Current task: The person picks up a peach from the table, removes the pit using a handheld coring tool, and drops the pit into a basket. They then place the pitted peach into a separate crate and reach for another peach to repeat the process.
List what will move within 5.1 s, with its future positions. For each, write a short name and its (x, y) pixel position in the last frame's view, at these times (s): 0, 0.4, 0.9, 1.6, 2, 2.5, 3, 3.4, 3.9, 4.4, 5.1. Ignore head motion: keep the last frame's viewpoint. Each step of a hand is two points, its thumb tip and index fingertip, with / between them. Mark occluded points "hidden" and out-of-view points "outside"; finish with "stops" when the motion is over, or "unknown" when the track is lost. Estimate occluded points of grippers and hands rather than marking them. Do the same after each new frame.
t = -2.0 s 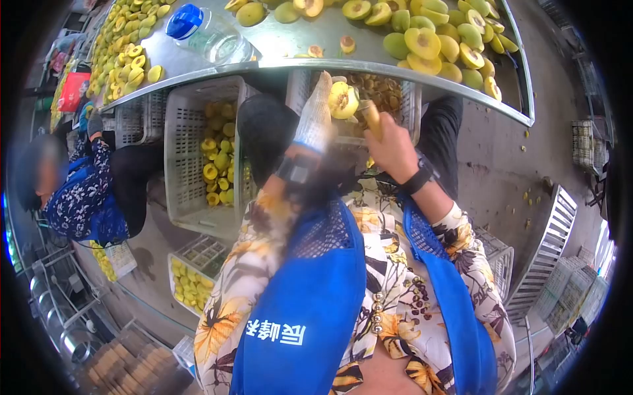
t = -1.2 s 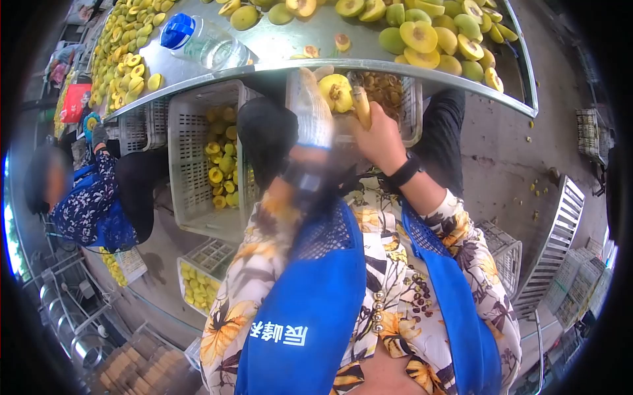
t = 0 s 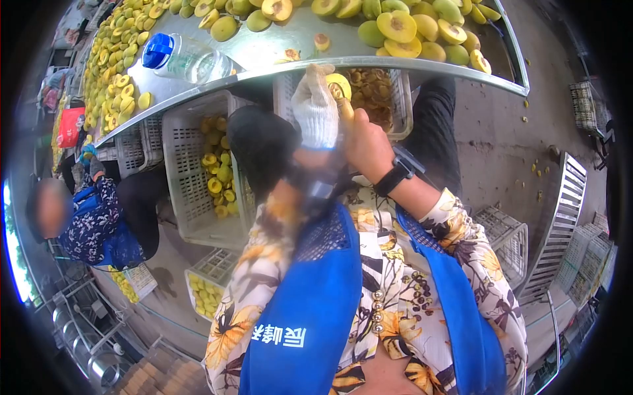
wooden-handled coring tool: (343, 106) (342, 105) (344, 108) (365, 93) (350, 98) (344, 108) (350, 105) (348, 110) (345, 120) (347, 125) (350, 126)
yellow-green peach half: (337, 88) (335, 88) (339, 88) (338, 107) (328, 94) (332, 90) (336, 89) (342, 91) (342, 98) (343, 99) hidden
left hand: (312, 67)/(332, 72) (307, 63)/(333, 73) (318, 60)/(335, 73) (314, 54)/(350, 81) (302, 75)/(326, 73) (303, 75)/(325, 75) (313, 64)/(332, 68) (327, 66)/(343, 78) (330, 72)/(343, 83) (328, 71)/(341, 82) (219, 83)/(214, 82)
right hand: (349, 129)/(357, 123) (348, 130)/(357, 121) (351, 132)/(357, 126) (352, 108)/(364, 92) (338, 108)/(349, 107) (346, 127)/(356, 120) (352, 123)/(360, 115) (353, 129)/(360, 123) (341, 142)/(348, 132) (344, 146)/(346, 143) (344, 139)/(347, 124)

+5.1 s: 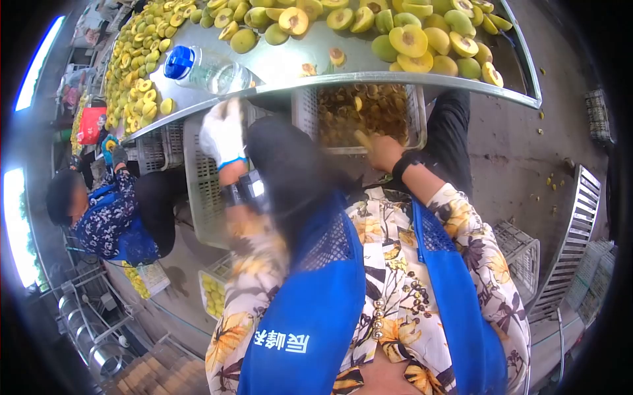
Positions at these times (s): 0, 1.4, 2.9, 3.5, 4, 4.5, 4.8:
wooden-handled coring tool: (363, 139) (363, 111) (357, 126) (353, 125) (354, 134) (354, 130) (361, 129)
yellow peach half: (294, 21) (347, 93) (351, 107) (347, 100) (352, 112) (271, 103) hidden
left hand: (238, 95)/(233, 94) (328, 85)/(338, 82) (332, 85)/(348, 91) (339, 80)/(351, 87) (344, 85)/(358, 93) (255, 89)/(268, 86) (254, 70)/(235, 65)
right hand: (357, 152)/(360, 137) (361, 127)/(373, 116) (362, 146)/(367, 136) (356, 147)/(361, 135) (351, 160)/(349, 151) (353, 159)/(347, 148) (360, 146)/(369, 137)

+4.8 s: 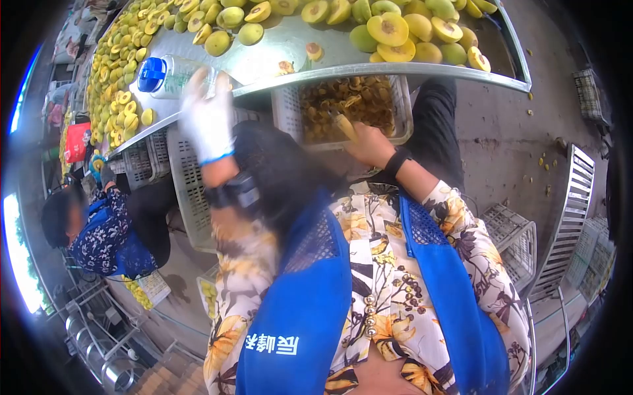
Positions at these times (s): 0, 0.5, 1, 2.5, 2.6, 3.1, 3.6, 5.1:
wooden-handled coring tool: (344, 125) (406, 114) (351, 93) (344, 135) (341, 134) (354, 135) (374, 128) (344, 122)
yellow peach half: (388, 29) (389, 39) (328, 99) (341, 109) (338, 107) hidden hidden hidden
green peach half: (363, 39) (363, 39) (363, 39) (363, 39) (363, 39) (363, 39) (368, 33) (337, 99)
left hand: (226, 76)/(207, 72) (394, 38)/(375, 19) (303, 79)/(337, 80) (326, 82)/(342, 90) (324, 80)/(343, 88) (210, 92)/(199, 98) (364, 46)/(372, 28) (322, 73)/(334, 80)
right hand: (344, 143)/(353, 132) (390, 126)/(397, 114) (345, 110)/(355, 86) (345, 165)/(338, 156) (344, 166)/(335, 156) (351, 148)/(358, 137) (370, 143)/(380, 136) (340, 139)/(346, 133)

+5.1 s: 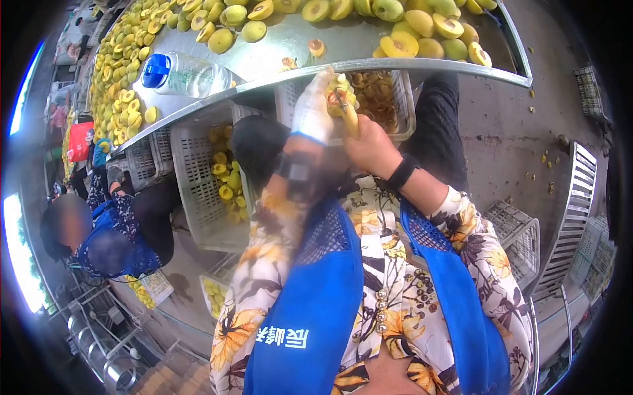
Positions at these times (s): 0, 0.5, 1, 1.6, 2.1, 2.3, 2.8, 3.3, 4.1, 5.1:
wooden-handled coring tool: (349, 118) (345, 117) (342, 121) (341, 125) (342, 128) (336, 123) (395, 102) (414, 66) (350, 105) (345, 119)
green peach half: (342, 95) (338, 92) (335, 97) (337, 99) (337, 98) (251, 102) hidden hidden hidden hidden
yellow peach half: (399, 45) (399, 45) (399, 45) (399, 45) (399, 45) (399, 45) (399, 45) (378, 71) (339, 86) (347, 95)
left hand: (327, 69)/(340, 76) (329, 72)/(338, 77) (321, 72)/(330, 81) (325, 73)/(334, 82) (313, 74)/(330, 82) (237, 90)/(253, 88) (377, 33)/(360, 13) (378, 61)/(370, 45) (304, 65)/(328, 67) (329, 67)/(345, 79)
right hand: (346, 134)/(351, 128) (346, 142)/(348, 133) (341, 146)/(339, 138) (339, 151)/(339, 143) (338, 157)/(334, 149) (334, 151)/(333, 148) (382, 118)/(385, 115) (395, 78)/(407, 61) (350, 123)/(361, 119) (343, 146)/(340, 140)

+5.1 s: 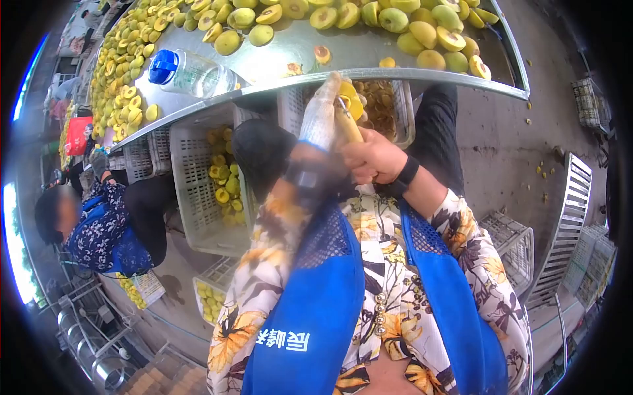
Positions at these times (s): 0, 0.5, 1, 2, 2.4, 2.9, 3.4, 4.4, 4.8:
wooden-handled coring tool: (347, 123) (347, 125) (386, 121) (338, 113) (341, 122) (344, 129) (346, 128) (396, 68) (369, 101)
yellow peach half: (349, 101) (197, 136) hidden hidden hidden hidden hidden hidden hidden
yellow-green peach half: (323, 18) (323, 18) (328, 10) (325, 91) (329, 100) (342, 100) (215, 125) hidden hidden
yellow peach half: (347, 16) (347, 16) (347, 16) (347, 16) (347, 16) (347, 16) (347, 16) (364, 78) (339, 89)
left hand: (334, 72)/(349, 85) (189, 111)/(184, 114) (341, 16)/(335, 7) (292, 70)/(320, 75) (305, 66)/(334, 79) (330, 77)/(341, 84) (213, 98)/(211, 97) (361, 84)/(364, 57) (313, 65)/(337, 68)
right hand: (344, 150)/(341, 144) (342, 135)/(344, 133) (380, 131)/(384, 126) (340, 133)/(348, 119) (343, 141)/(345, 128) (338, 154)/(334, 148) (344, 145)/(346, 137) (389, 76)/(375, 74) (362, 116)/(371, 102)

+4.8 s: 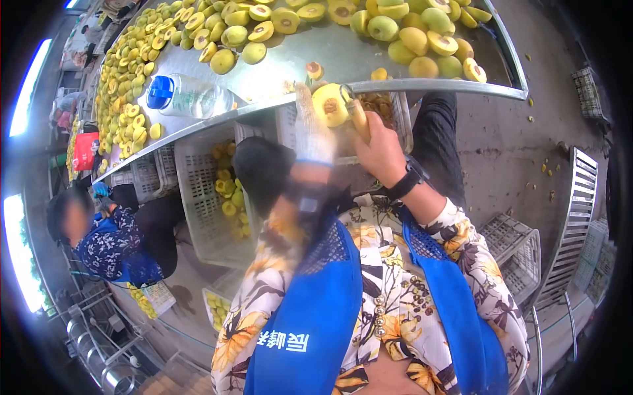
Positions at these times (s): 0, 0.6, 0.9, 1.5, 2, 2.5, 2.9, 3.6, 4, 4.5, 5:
wooden-handled coring tool: (358, 117) (347, 126) (354, 121) (344, 134) (343, 140) (317, 159) (352, 135) (358, 138) (329, 113) (340, 120) (340, 129)
yellow peach half: (330, 105) (339, 103) (343, 100) (336, 109) (345, 114) (347, 115) (255, 134) hidden hidden hidden hidden
green peach half: (253, 52) (253, 52) (253, 52) (253, 52) (253, 52) (253, 52) (253, 52) (263, 61) (307, 98) (324, 100) (328, 109)
left hand: (300, 84)/(326, 84) (311, 88)/(331, 86) (323, 91)/(333, 85) (312, 86)/(328, 90) (328, 91)/(338, 96) (320, 90)/(338, 95) (245, 122)/(240, 118) (264, 47)/(266, 43) (278, 81)/(302, 78) (292, 88)/(318, 82) (307, 82)/(330, 89)
right hand: (351, 132)/(361, 116) (354, 150)/(360, 140) (359, 147)/(364, 136) (341, 153)/(342, 141) (339, 163)/(338, 154) (329, 176)/(320, 168) (347, 153)/(350, 152) (354, 155)/(357, 147) (334, 134)/(342, 125) (347, 144)/(355, 134) (345, 150)/(350, 142)

